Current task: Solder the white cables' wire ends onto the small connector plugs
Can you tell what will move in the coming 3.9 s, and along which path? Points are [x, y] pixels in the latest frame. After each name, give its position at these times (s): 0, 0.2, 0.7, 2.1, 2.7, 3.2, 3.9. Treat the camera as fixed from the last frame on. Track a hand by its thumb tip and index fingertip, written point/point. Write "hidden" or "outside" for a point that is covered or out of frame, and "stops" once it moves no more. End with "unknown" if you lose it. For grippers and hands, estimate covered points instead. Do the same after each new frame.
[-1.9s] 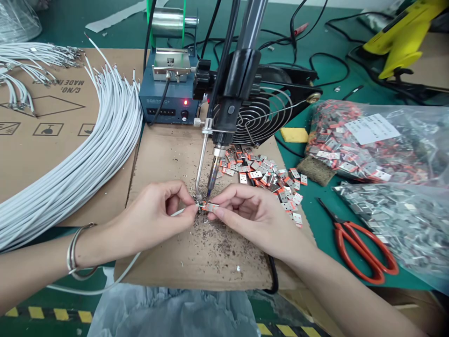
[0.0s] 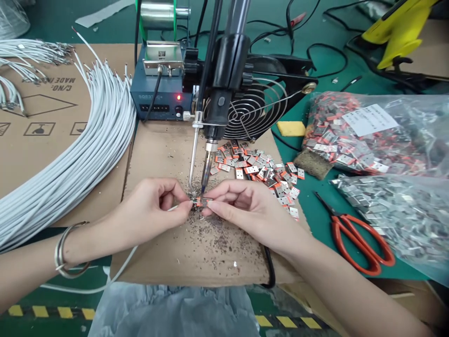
white cable: [128, 260] [125, 263] [124, 263] [125, 261] [124, 261] [127, 274] [191, 254]
orange and silver USB plug: [203, 201] [203, 203] [203, 203] [204, 203] [204, 203] [209, 219] [220, 248]
left hand: [189, 206]/[184, 215] [190, 206]/[185, 214] [190, 206]/[185, 212] [188, 209]/[185, 213] [190, 207]/[186, 214] [195, 223]/[189, 231] [206, 257]/[195, 263]
right hand: [203, 205]/[205, 202] [204, 207]/[205, 202] [203, 208]/[205, 203] [204, 203]/[203, 200] [203, 204]/[204, 201] [209, 222]/[208, 221] [222, 252]/[217, 248]

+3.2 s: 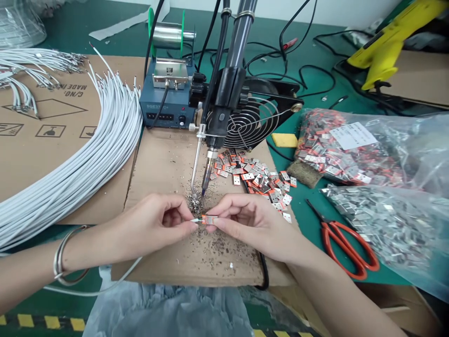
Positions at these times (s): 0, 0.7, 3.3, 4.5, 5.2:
white cable: [132, 269] [192, 252] hidden hidden hidden
orange and silver USB plug: [209, 220] [218, 245] hidden hidden hidden
left hand: [196, 224]/[190, 231] [206, 254]/[195, 260] unknown
right hand: [209, 222]/[208, 222] [220, 249]/[216, 246] [211, 211]/[205, 211] [215, 214]/[210, 214] [361, 180]/[382, 142]

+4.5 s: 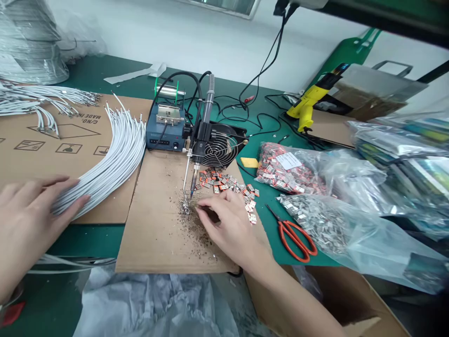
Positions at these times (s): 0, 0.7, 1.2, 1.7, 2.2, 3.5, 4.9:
white cable: hidden hidden [229, 247] [196, 283] [189, 275] [196, 270] [196, 275]
right hand: [202, 209]/[199, 209] [285, 185]/[291, 164] [239, 249]/[234, 233] [204, 270]/[212, 284] [195, 269]/[186, 276] [198, 259]/[205, 273] [204, 277]/[207, 290]

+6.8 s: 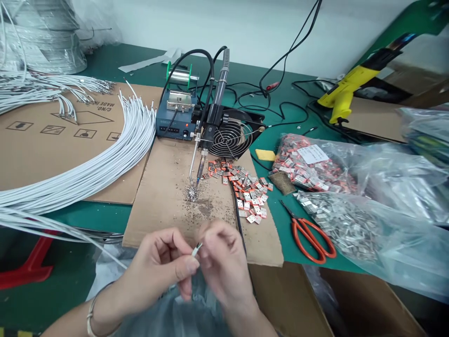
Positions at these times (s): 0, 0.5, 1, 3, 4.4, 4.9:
white cable: [194, 253] [195, 258] [178, 245] [192, 246] [166, 231] [145, 223]
left hand: [199, 263]/[184, 268] [202, 263]/[185, 269] [186, 243]/[177, 248] [197, 250]/[188, 255] [170, 234]/[163, 236] [184, 199]/[182, 199]
right hand: [213, 232]/[213, 248] [194, 254]/[202, 267] [279, 234]/[273, 228] [278, 232]/[274, 228] [242, 212]/[242, 216] [253, 209]/[245, 210]

